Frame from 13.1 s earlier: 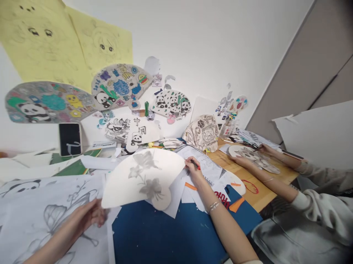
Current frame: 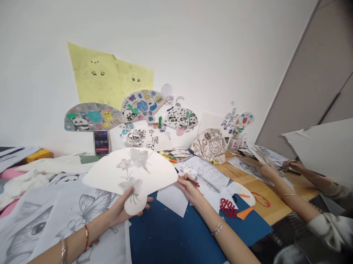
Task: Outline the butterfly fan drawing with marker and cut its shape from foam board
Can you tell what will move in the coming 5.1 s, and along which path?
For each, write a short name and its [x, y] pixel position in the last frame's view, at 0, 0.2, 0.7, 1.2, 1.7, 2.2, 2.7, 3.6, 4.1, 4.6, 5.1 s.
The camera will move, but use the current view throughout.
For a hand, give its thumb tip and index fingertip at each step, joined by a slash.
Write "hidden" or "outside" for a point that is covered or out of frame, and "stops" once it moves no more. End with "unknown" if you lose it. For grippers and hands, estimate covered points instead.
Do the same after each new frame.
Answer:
red and black pen: [191, 181] [193, 182] [197, 182] [197, 182] [194, 183] [199, 181] [194, 183] [187, 185] [187, 154] [182, 155] [184, 153]
left hand: [135, 186]/[149, 191] [133, 183]/[145, 190] [132, 182]/[146, 189] [133, 182]/[147, 190] [134, 183]/[148, 191] [132, 182]/[147, 194] [132, 182]/[146, 195] [135, 184]/[146, 202] [142, 187]/[148, 201] stops
right hand: [180, 181]/[186, 180] [178, 185]/[182, 180] [181, 179]/[184, 177] [182, 181]/[186, 179] [181, 180]/[188, 180] [187, 176]/[193, 177] [180, 182]/[184, 180] [180, 180]/[185, 179] [185, 149]/[186, 150] [179, 151]/[180, 150] [183, 152]/[185, 152]

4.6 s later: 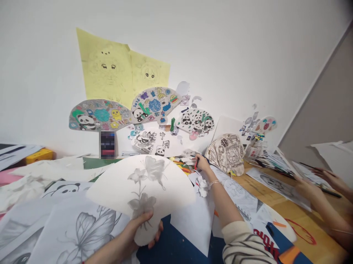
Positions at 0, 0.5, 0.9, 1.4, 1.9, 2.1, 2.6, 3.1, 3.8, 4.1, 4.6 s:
white fan with butterfly and flower drawing: [142, 188] [141, 188] [138, 186] [130, 184] [131, 184] [132, 184] [134, 184] [136, 183] [138, 185] [136, 185] [134, 184]
red and black pen: [196, 163] [200, 162] [207, 175] [209, 190] [210, 189] [211, 190] [211, 191] [213, 191] [216, 193] [211, 191] [206, 190]
left hand: [154, 210]/[162, 228] [154, 210]/[163, 227] [150, 207]/[161, 218] [149, 206]/[157, 211] [147, 203]/[156, 206] stops
right hand: [193, 158]/[194, 157] [199, 160]/[201, 160] [196, 172]/[198, 174] [193, 189]/[198, 186] [193, 191]/[199, 186] [194, 190]/[200, 186] [193, 189]/[199, 186] [197, 193]/[202, 187] [199, 196]/[202, 187] [196, 193]/[199, 186] [192, 191]/[195, 185]

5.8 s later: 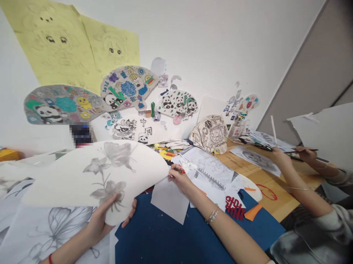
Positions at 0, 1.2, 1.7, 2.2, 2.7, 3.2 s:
red and black pen: [178, 169] [182, 171] [181, 172] [182, 170] [189, 167] [188, 170]
right hand: [170, 174]/[173, 170] [170, 174]/[175, 168] [171, 175]/[175, 169] [173, 174]/[176, 169] [177, 170]/[180, 166] [174, 164]/[180, 167]

